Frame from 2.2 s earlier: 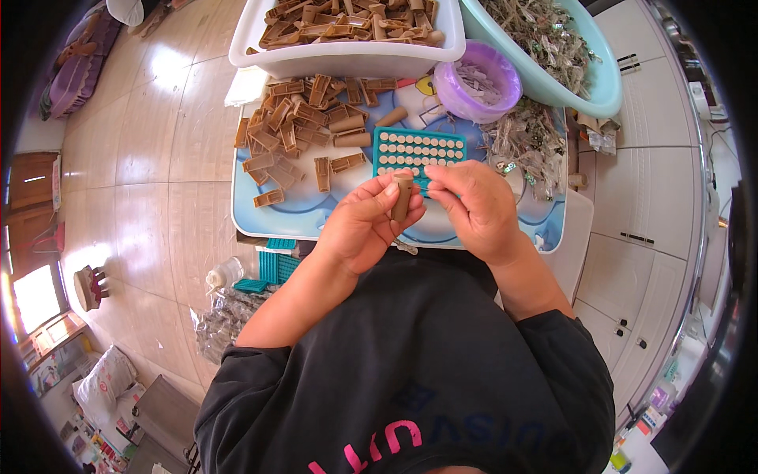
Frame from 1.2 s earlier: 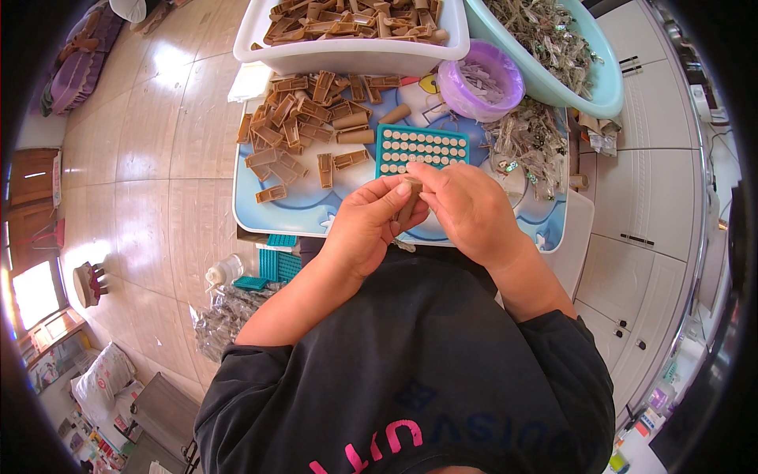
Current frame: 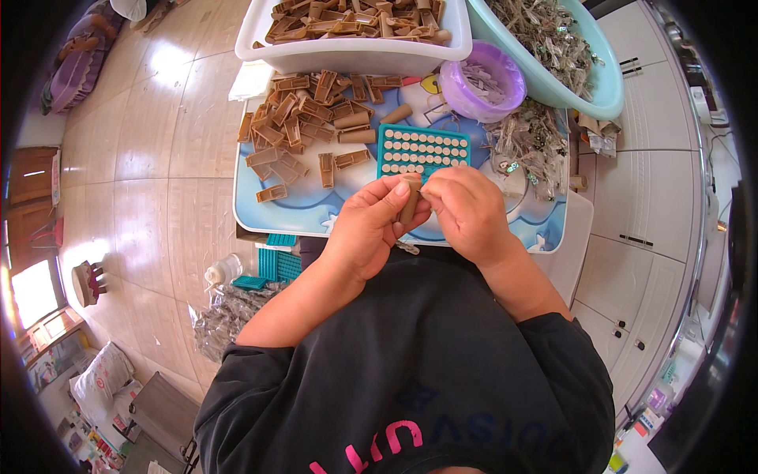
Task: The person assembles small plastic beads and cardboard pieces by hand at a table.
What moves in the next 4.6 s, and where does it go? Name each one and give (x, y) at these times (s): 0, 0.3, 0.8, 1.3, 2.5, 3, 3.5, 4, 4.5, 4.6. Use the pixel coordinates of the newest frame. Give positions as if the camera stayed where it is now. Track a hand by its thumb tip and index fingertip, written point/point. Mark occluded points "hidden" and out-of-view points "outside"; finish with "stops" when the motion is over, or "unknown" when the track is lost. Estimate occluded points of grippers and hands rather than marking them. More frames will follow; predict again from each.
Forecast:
brown cork-shaped light with wire bundle: (409, 203) (402, 185) (419, 185) (418, 189) (566, 253) hidden hidden hidden hidden hidden
brown plastic half shell: (327, 169) (327, 169) (327, 169) (327, 169) (329, 160) (358, 170) hidden hidden hidden hidden
LED wire bundle with circuit board: hidden hidden hidden hidden hidden hidden (501, 176) (511, 214) (531, 232) (531, 233)
left hand: (401, 183)/(416, 178) (388, 171)/(406, 167) (402, 182)/(405, 162) (392, 171)/(403, 176) (330, 169)/(320, 145) (358, 164)/(367, 145) (435, 198)/(440, 206) (450, 198)/(455, 192) (491, 195)/(485, 172) (492, 193)/(486, 178)
right hand: (433, 196)/(435, 192) (417, 198)/(429, 184) (428, 199)/(438, 182) (466, 175)/(434, 174) (580, 239)/(574, 242) (566, 211)/(567, 208) (502, 185)/(508, 188) (518, 195)/(511, 198) (540, 213)/(533, 214) (540, 213)/(534, 214)

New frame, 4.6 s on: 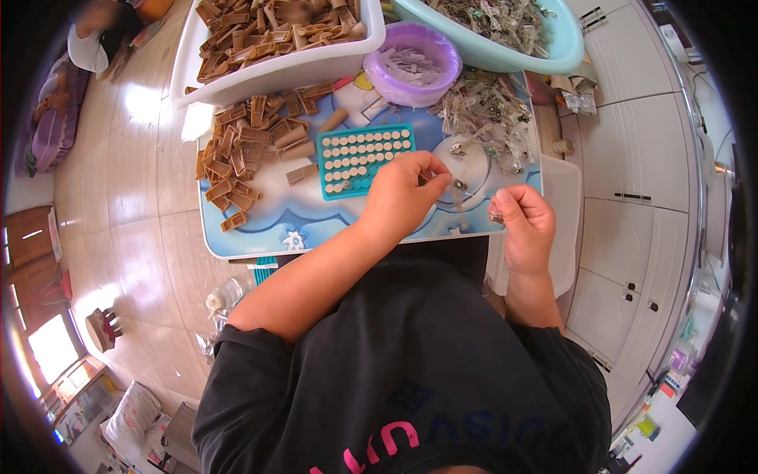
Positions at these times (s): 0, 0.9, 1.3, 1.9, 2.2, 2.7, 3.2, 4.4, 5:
brown plastic half shell: hidden (418, 193) (386, 204) (380, 214) (355, 206) (371, 210) (375, 216) (354, 191) (356, 190)
LED wire bundle with circuit board: (496, 218) (425, 200) (410, 205) (408, 206) (414, 202) (374, 230) (375, 237) (375, 247) (365, 242)
left hand: (449, 183)/(441, 168) (414, 197)/(424, 185) (402, 202)/(410, 188) (400, 207)/(404, 186) (360, 180)/(370, 157) (349, 174)/(390, 166) (368, 189)/(394, 170) (346, 174)/(353, 156) (348, 176)/(360, 158)
right hand: (502, 195)/(497, 197) (426, 221)/(436, 192) (425, 202)/(432, 189) (419, 200)/(423, 192) (425, 191)/(430, 185) (386, 198)/(385, 190) (393, 192)/(390, 188) (373, 219)/(373, 206) (367, 222)/(365, 205)

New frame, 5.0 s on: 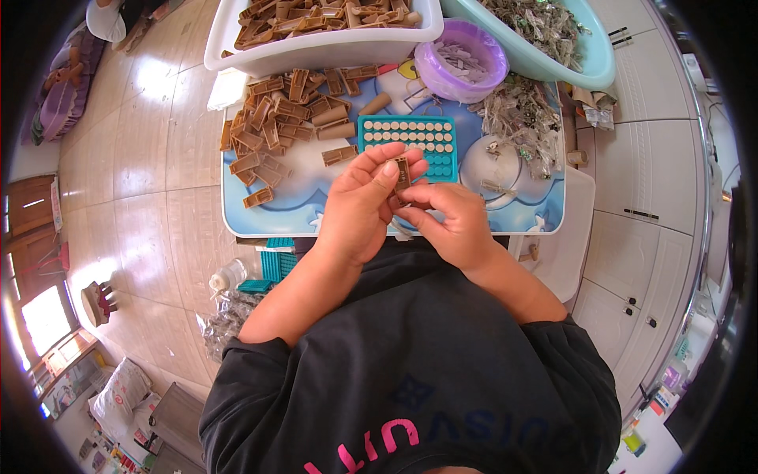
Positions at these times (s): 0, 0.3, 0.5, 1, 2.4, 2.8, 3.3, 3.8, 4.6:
brown plastic half shell: (402, 175) (406, 186) (407, 201) (396, 193) (383, 192) (378, 189) (379, 193) (358, 192) (348, 193)
LED wire bundle with circuit board: (403, 230) (400, 226) (397, 246) (387, 240) (380, 236) (374, 237) (377, 237) (360, 238) (354, 240)
left hand: (393, 161)/(403, 145) (399, 166)/(410, 151) (401, 181)/(414, 173) (387, 174)/(402, 169) (373, 174)/(386, 165) (367, 172)/(378, 162) (369, 173)/(382, 166) (356, 177)/(366, 165) (339, 175)/(351, 166)
right hand: (406, 209)/(407, 192) (419, 200)/(418, 187) (443, 165)/(444, 154) (452, 154)/(457, 149) (391, 184)/(397, 175) (404, 162)/(405, 155) (387, 180)/(393, 172) (374, 174)/(376, 167) (355, 94)/(359, 93)

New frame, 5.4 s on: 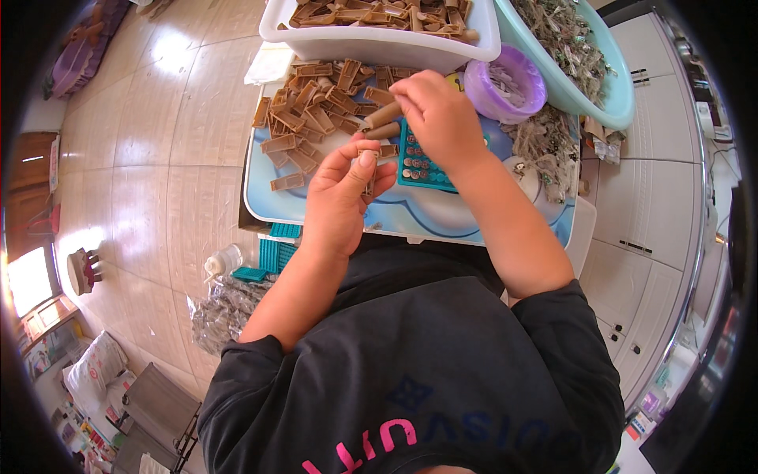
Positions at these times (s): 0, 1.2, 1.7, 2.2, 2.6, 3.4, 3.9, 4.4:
brown plastic half shell: (368, 175) (401, 193) (410, 198) (412, 192) (411, 195) (420, 202) (419, 208) (420, 209)
LED wire bundle with circuit board: (372, 226) (402, 249) (419, 243) hidden hidden (413, 243) stops
brown plastic shell cover: (383, 116) (425, 167) (473, 162) (419, 254) (415, 254) (437, 202) (427, 207) (426, 208)
left hand: (363, 151)/(373, 144) (392, 166)/(422, 167) (408, 170)/(423, 170) (406, 160)/(416, 158) (405, 160)/(415, 158) (398, 155)/(441, 172) (404, 158)/(452, 175) (400, 161)/(446, 176)
right hand: (403, 100)/(398, 92) (437, 187)/(439, 154) (463, 192)/(479, 136) (428, 276)/(420, 235) (426, 275)/(416, 234) (446, 223)/(445, 173) (440, 222)/(430, 179) (431, 226)/(430, 175)

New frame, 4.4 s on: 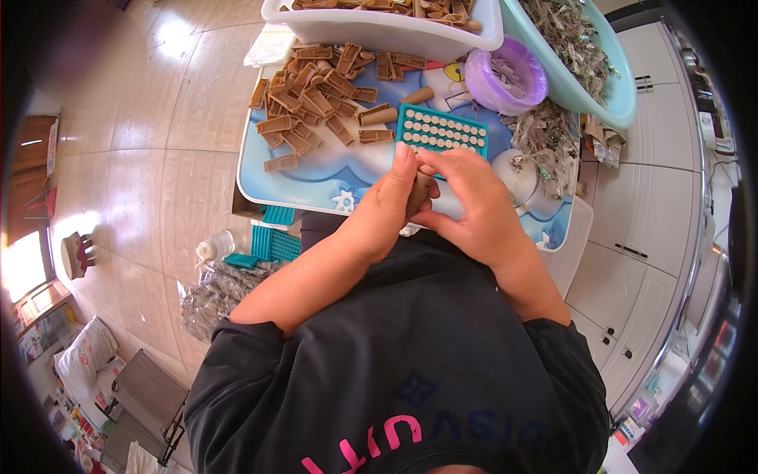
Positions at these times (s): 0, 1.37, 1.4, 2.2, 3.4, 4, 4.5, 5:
brown plastic half shell: (415, 194) (456, 187) (457, 186) (434, 187) (435, 178) (436, 181) stops
LED wire bundle with circuit board: (409, 230) (418, 234) (419, 233) (411, 229) (414, 235) (427, 235) (422, 235) (419, 238)
brown plastic shell cover: (420, 193) (456, 186) (457, 184) (436, 187) (437, 178) (436, 181) stops
small clear plastic tab: hidden hidden hidden hidden (467, 162) (451, 166) stops
left hand: (396, 144)/(442, 163) (439, 172)/(452, 184) (437, 168)/(454, 183) (436, 168)/(446, 168) (429, 153)/(446, 160) (424, 152)/(450, 157) (430, 155)/(454, 161) (432, 157)/(462, 165)
right hand: (426, 212)/(426, 159) (477, 179)/(466, 179) (477, 178)/(465, 177) (500, 71)/(505, 70) (475, 169)/(476, 158) (462, 170)/(466, 164) (462, 171)/(465, 164) (462, 173)/(469, 170)

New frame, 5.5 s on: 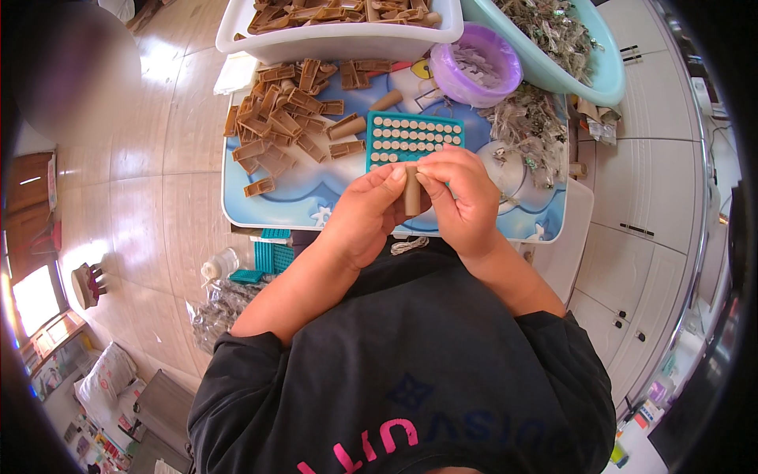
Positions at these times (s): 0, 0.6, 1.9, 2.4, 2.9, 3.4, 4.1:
brown plastic half shell: (346, 148) (357, 151) (427, 221) (417, 213) (417, 224) (407, 200) (424, 203)
LED wire bundle with circuit board: hidden hidden (481, 241) (439, 237) (432, 214) (435, 247) (415, 231)
left hand: (403, 165)/(428, 172) (356, 158)/(358, 135) (431, 188)/(444, 190) (423, 183)/(427, 193) (430, 198)/(428, 202) (419, 181)/(416, 166) (415, 187)/(431, 174)
right hand: (425, 176)/(431, 170) (594, 189)/(595, 179) (469, 203)/(452, 160) (436, 209)/(437, 197) (440, 200)/(442, 196) (433, 219)/(432, 217) (434, 183)/(439, 176)

